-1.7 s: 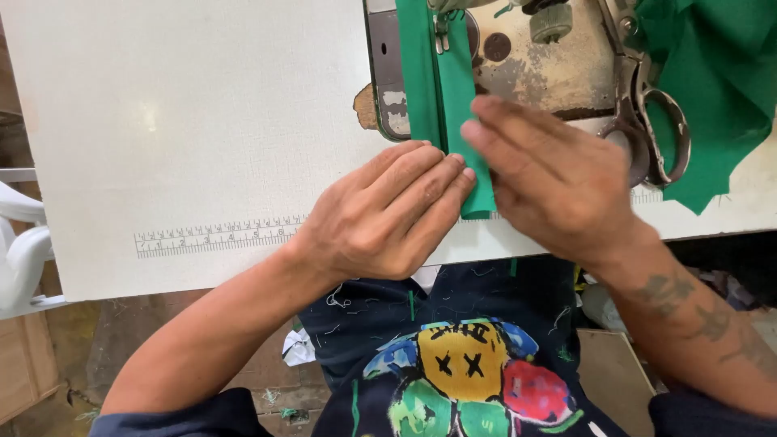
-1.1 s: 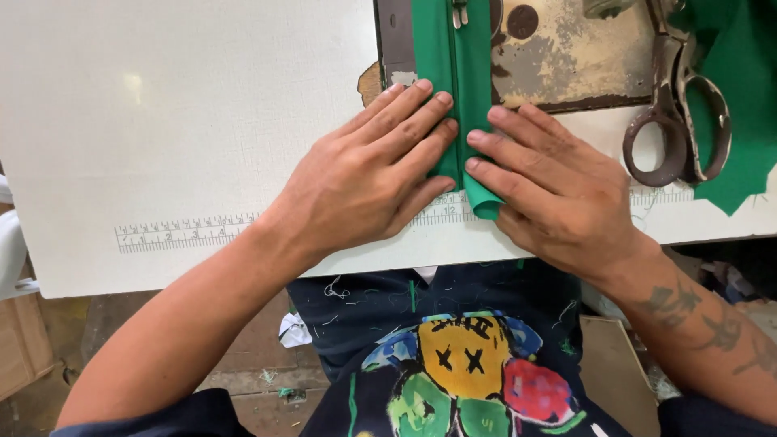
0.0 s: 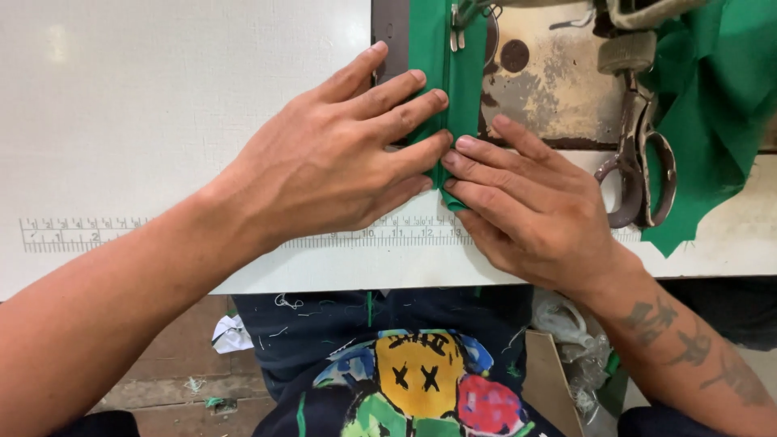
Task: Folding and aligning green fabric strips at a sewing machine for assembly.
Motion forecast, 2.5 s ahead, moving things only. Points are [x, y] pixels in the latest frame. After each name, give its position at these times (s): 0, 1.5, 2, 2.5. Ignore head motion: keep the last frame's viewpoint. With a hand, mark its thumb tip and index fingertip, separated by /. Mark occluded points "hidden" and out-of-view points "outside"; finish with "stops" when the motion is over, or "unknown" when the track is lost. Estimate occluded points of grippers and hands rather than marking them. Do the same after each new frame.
green zipper panel with sewn fabric strips: [447, 67] [448, 28] [440, 20] [441, 9]
left hand: [435, 185]/[442, 138] [427, 105]/[442, 93] unknown
right hand: [449, 196]/[446, 182] [437, 184]/[445, 137] [422, 190]/[440, 131] [427, 160]/[439, 93]

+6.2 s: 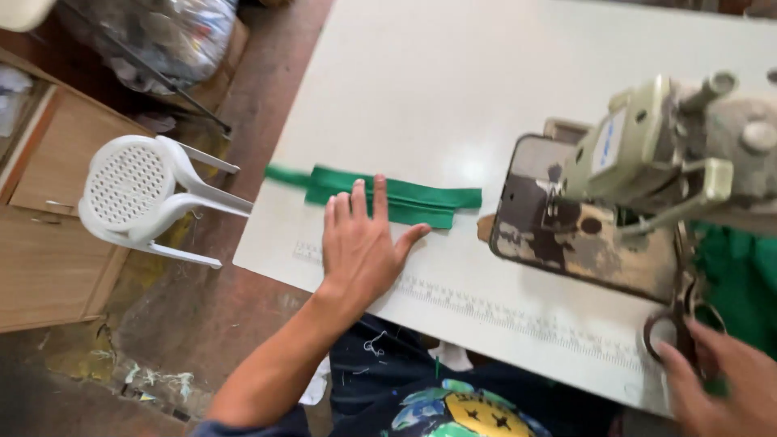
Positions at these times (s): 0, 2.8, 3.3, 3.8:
green zipper panel with sewn fabric strips: [376, 198] [471, 303] [246, 347] [324, 331]
left hand: [433, 229]/[384, 174] [467, 388]/[451, 301] [250, 378]/[237, 387] [329, 340]/[324, 325]

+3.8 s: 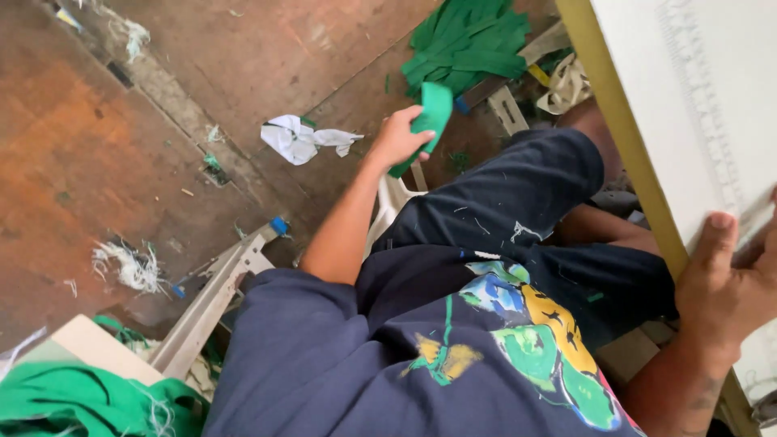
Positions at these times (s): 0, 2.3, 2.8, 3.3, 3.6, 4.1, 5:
right hand: [725, 214]/outside outside unknown

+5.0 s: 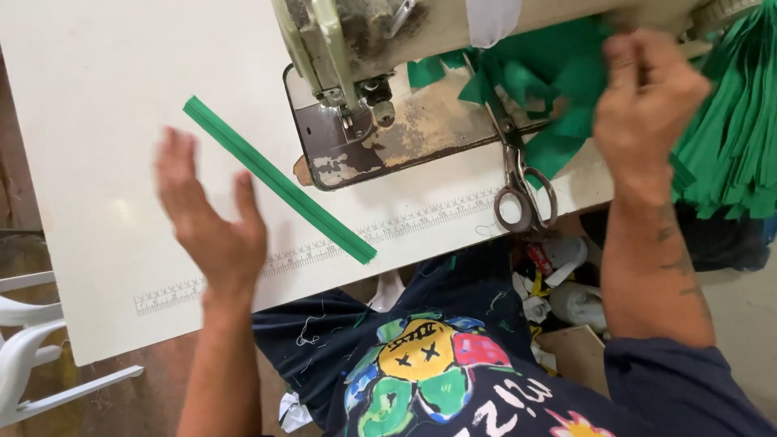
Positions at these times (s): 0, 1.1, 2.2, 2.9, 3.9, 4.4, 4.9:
green fabric strip: [583, 103] [386, 278] [385, 284] [363, 274] [371, 288] [368, 280] [336, 269]
left hand: [244, 168]/[194, 137] [368, 262]/[362, 235] [375, 292]/[366, 285] [353, 280]/[326, 260] [334, 284]/[320, 246] [350, 253]/[345, 264] [264, 208]/[264, 221]
right hand: [613, 43]/[601, 52] [421, 326]/[417, 261] [394, 292]/[388, 277] [369, 284]/[364, 260] [386, 259]/[385, 253] [381, 278]/[376, 241] [378, 297]/[369, 301]

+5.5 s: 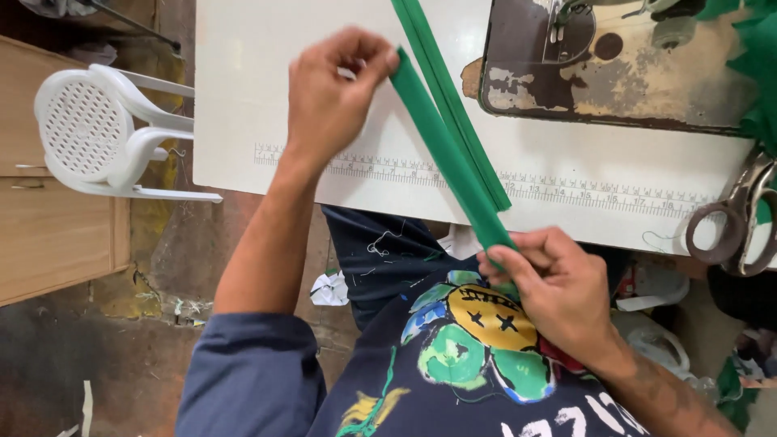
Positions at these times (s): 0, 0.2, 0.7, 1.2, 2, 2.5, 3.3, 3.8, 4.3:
narrow green zipper: [447, 97] [447, 97] [453, 80] [455, 91] [439, 67] [489, 94] [521, 125] [524, 112] [546, 104]
green fabric strip: [452, 164] [443, 135] [436, 115] [440, 118] [438, 122] [478, 166] [494, 183] [493, 176] [508, 158]
left hand: [397, 57]/[394, 65] [392, 19]/[391, 29] [399, 16]/[397, 23] [397, 19]/[376, 11] [435, 65]/[393, 13] [492, 128]/[467, 67] [514, 150]/[505, 83] [510, 150]/[504, 78] [528, 120]/[529, 41]
right hand: [495, 259]/[501, 240] [474, 227]/[490, 187] [466, 220]/[468, 195] [465, 221]/[468, 201] [443, 168]/[448, 121] [462, 251]/[463, 193] [494, 176]/[506, 108] [494, 172]/[508, 103] [515, 146]/[536, 71]

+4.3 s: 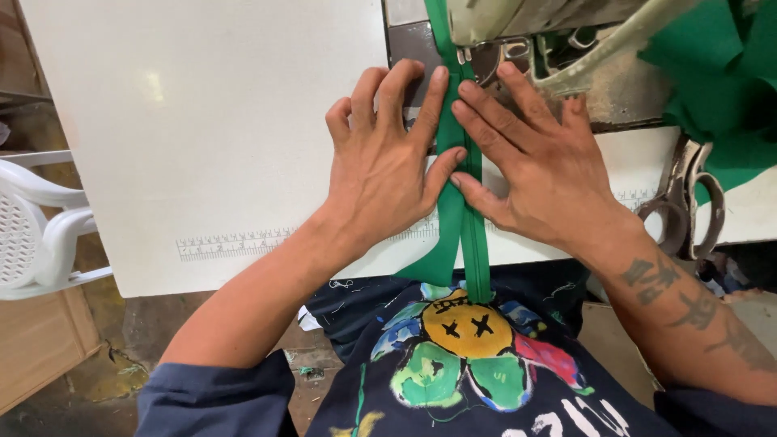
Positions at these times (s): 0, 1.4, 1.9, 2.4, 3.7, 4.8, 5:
narrow green zipper: [470, 152] [475, 156] [477, 148] [476, 148] [474, 147] [486, 151] [485, 147]
green fabric strip: [449, 194] [451, 180] [451, 181] [452, 175] [454, 185] [465, 184] [463, 179]
left hand: [460, 149]/[437, 73] [446, 64]/outside [449, 51]/outside [451, 68]/[451, 7] [466, 141]/[462, 97] [476, 143]/[463, 97] [476, 140]/[467, 87]
right hand: [454, 175]/[453, 102] [455, 163]/[458, 90] [460, 158]/[462, 86] [461, 154]/[462, 82] [563, 56]/[501, 42] outside [749, 76]/[776, 44]

